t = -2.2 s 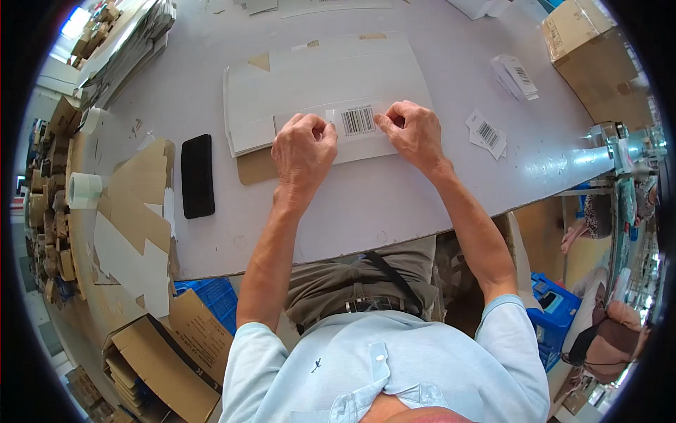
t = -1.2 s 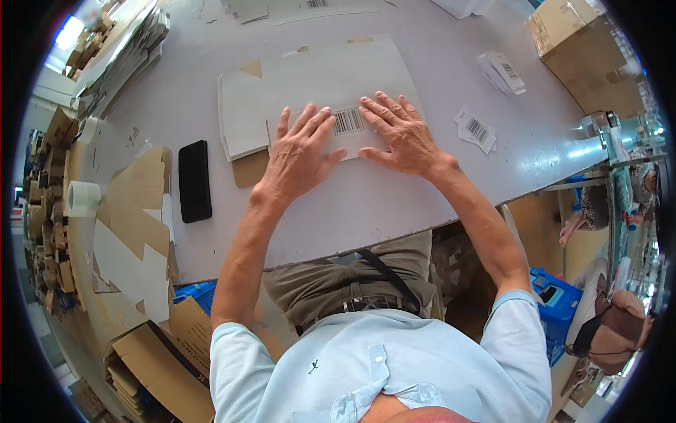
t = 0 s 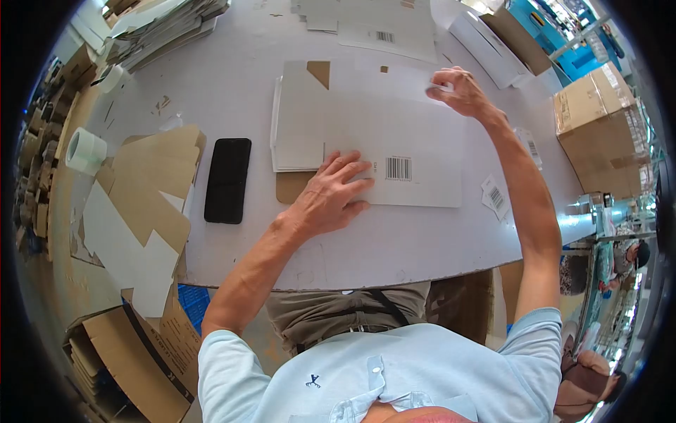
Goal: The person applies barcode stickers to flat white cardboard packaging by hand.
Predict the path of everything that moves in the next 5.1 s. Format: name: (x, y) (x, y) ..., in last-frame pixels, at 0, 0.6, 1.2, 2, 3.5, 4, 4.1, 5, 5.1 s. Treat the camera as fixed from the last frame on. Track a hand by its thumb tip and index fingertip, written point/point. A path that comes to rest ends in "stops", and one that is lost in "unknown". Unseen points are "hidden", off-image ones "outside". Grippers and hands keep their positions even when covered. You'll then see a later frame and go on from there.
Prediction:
flat white cardboard box blank: (375, 132) (389, 60) (375, 32) stops
barcode sticker: (398, 168) (401, 115) (374, 42) stops
barcode sticker: (495, 198) (495, 198) (495, 198) (490, 198) (431, 202) (433, 198) (433, 198) (434, 208) (434, 209)
left hand: (361, 205)/(373, 185) (282, 80)/(280, 76) (279, 21)/(269, 18) (432, 190)/(434, 185) (432, 199)/(435, 191) (428, 189)/(431, 187) (429, 192)/(431, 189) (433, 201)/(430, 203) (433, 201)/(429, 204)
right hand: (430, 93)/(438, 89) (526, 78)/(530, 65) (500, 214)/(509, 196) (500, 218)/(503, 219) (444, 196)/(443, 201) (444, 194)/(435, 195) (445, 197)/(436, 196) (442, 209)/(439, 211) (442, 209)/(438, 212)

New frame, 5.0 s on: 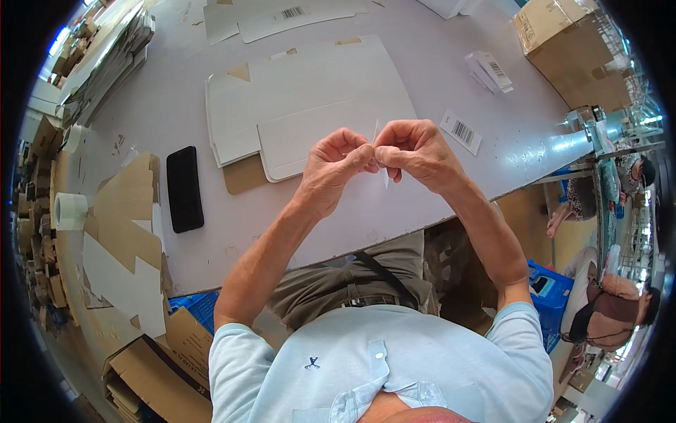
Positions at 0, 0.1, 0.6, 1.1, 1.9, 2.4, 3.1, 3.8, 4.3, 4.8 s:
barcode sticker: (380, 154) (381, 155) (377, 153) (376, 149) (376, 143) (379, 145) (380, 147) (367, 136) (347, 153) (336, 167)
white sticker backing paper: hidden hidden hidden hidden hidden hidden (388, 153) (462, 250) hidden hidden
left hand: (367, 147)/(367, 150) (368, 147)/(367, 151) (366, 146)/(366, 151) (364, 141)/(363, 145) (370, 150)/(369, 140) (371, 155)/(373, 143) (364, 145)/(369, 145) (351, 144)/(354, 144) (337, 175)/(339, 176) (299, 173)/(288, 169)
right hand: (379, 152)/(378, 155) (380, 152)/(377, 157) (378, 149)/(377, 154) (380, 148)/(375, 152) (379, 147)/(379, 149) (382, 147)/(381, 150) (399, 153)/(397, 153) (485, 259)/(482, 267) (357, 170)/(358, 174) (365, 174)/(370, 180)

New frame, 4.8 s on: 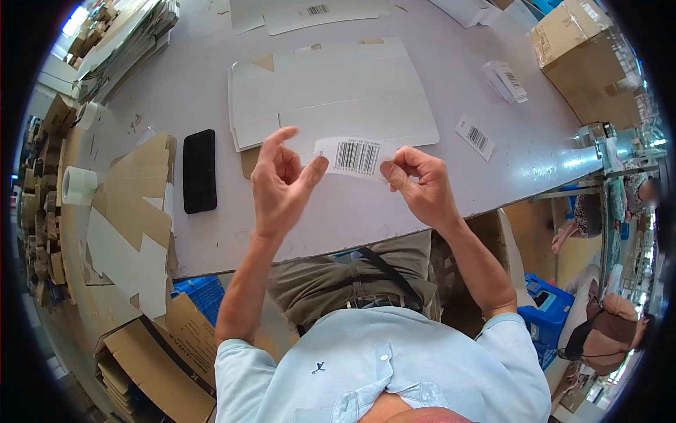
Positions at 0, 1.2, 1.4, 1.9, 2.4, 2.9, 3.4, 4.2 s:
flat white cardboard box blank: (331, 96) (331, 96) (331, 96) (331, 96) (331, 96) (338, 86) outside outside
barcode sticker: (356, 158) (355, 117) (355, 118) (355, 118) (355, 118) (353, 112) outside (335, 3)
left hand: (319, 160)/(308, 155) (327, 116)/(322, 123) (324, 119)/(318, 125) (336, 155)/(337, 126) (320, 164)/(315, 150) (320, 159)/(318, 145) (324, 153)/(319, 141) (328, 148)/(328, 141)
right hand: (383, 165)/(387, 173) (369, 114)/(384, 121) (374, 116)/(395, 119) (382, 144)/(383, 107) (422, 116)/(428, 100) (426, 73)/(431, 63) outside (489, 147)/(493, 124)

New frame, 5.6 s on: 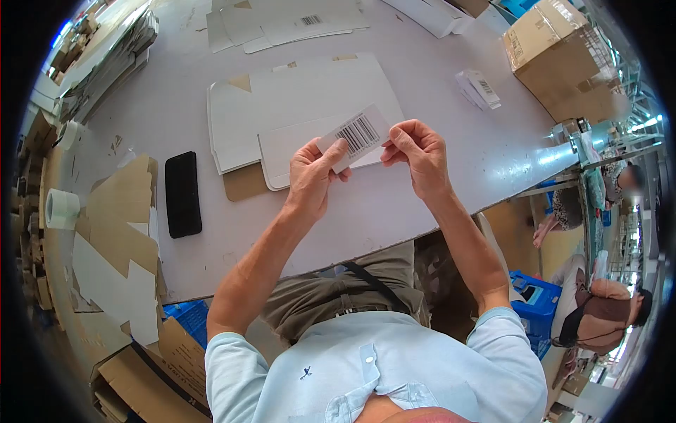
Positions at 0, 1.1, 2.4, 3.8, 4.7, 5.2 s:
barcode sticker: (357, 134) (360, 162) (365, 162) (366, 168) (365, 157) (365, 143)
left hand: (340, 138)/(343, 144) (341, 145)/(346, 142) (349, 148)/(350, 152) (353, 153)/(351, 159) (360, 160)/(357, 146) (355, 156)/(355, 145)
right hand: (396, 128)/(390, 133) (357, 138)/(354, 146) (362, 151)/(358, 156) (366, 157)/(363, 161) (366, 153)/(366, 156) (366, 151)/(367, 154)

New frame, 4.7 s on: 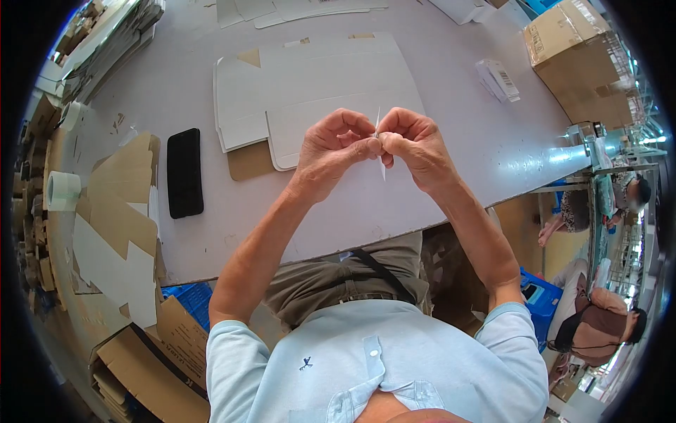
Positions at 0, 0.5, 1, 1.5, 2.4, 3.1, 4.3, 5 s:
barcode sticker: (379, 141) (380, 126) (381, 127) (377, 124) (417, 146) (367, 148) (362, 131) (347, 114)
white sticker backing paper: hidden hidden hidden (385, 120) (412, 142) (449, 278) hidden hidden
left hand: (376, 144)/(373, 128) (370, 139)/(370, 127) (371, 137)/(372, 132) (358, 125)/(364, 126) (393, 147)/(398, 154) (358, 176)/(355, 172) (326, 130)/(321, 134) (318, 116)/(314, 123)
right hand: (382, 136)/(382, 140) (382, 134)/(383, 137) (381, 140)/(383, 141) (392, 134)/(390, 136) (453, 170)/(452, 139) (482, 248)/(482, 248) (387, 130)/(393, 135) (366, 107)/(376, 114)

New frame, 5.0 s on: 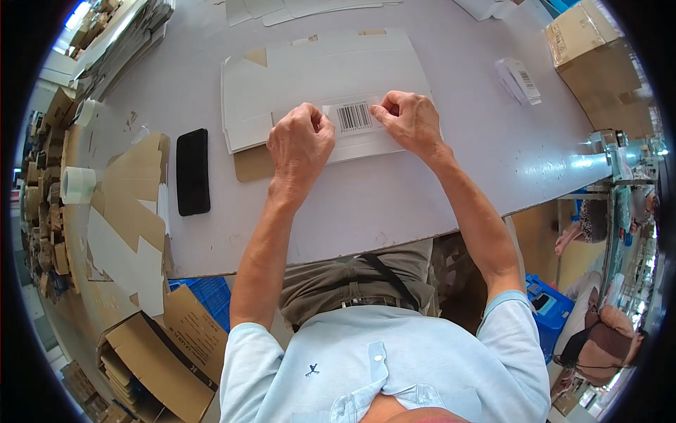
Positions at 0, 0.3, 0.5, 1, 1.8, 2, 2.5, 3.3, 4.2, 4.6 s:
flat white cardboard box blank: (325, 91) (325, 91) (325, 91) (325, 91) (325, 91) (332, 93) (333, 89) (332, 77) (322, 59) (304, 52)
barcode sticker: (354, 116) (353, 117) (354, 116) (353, 116) (353, 116) (351, 116) (350, 112) (353, 98) (314, 66) (298, 71)
left hand: (322, 119)/(319, 125) (323, 119)/(319, 125) (322, 120)/(316, 127) (323, 155)/(321, 122) (287, 174)/(290, 166) (286, 173)/(288, 166) (282, 175)/(282, 167) (205, 134)/(205, 122) (213, 133)/(218, 123) (205, 133)/(212, 124)
right hand: (374, 108)/(385, 116) (372, 109)/(385, 116) (379, 110)/(397, 113) (382, 143)/(387, 102) (424, 131)/(431, 109) (434, 113)/(440, 88) (436, 107)/(434, 99) (445, 108)/(439, 101) (418, 92)/(408, 85) (403, 91)/(396, 81)

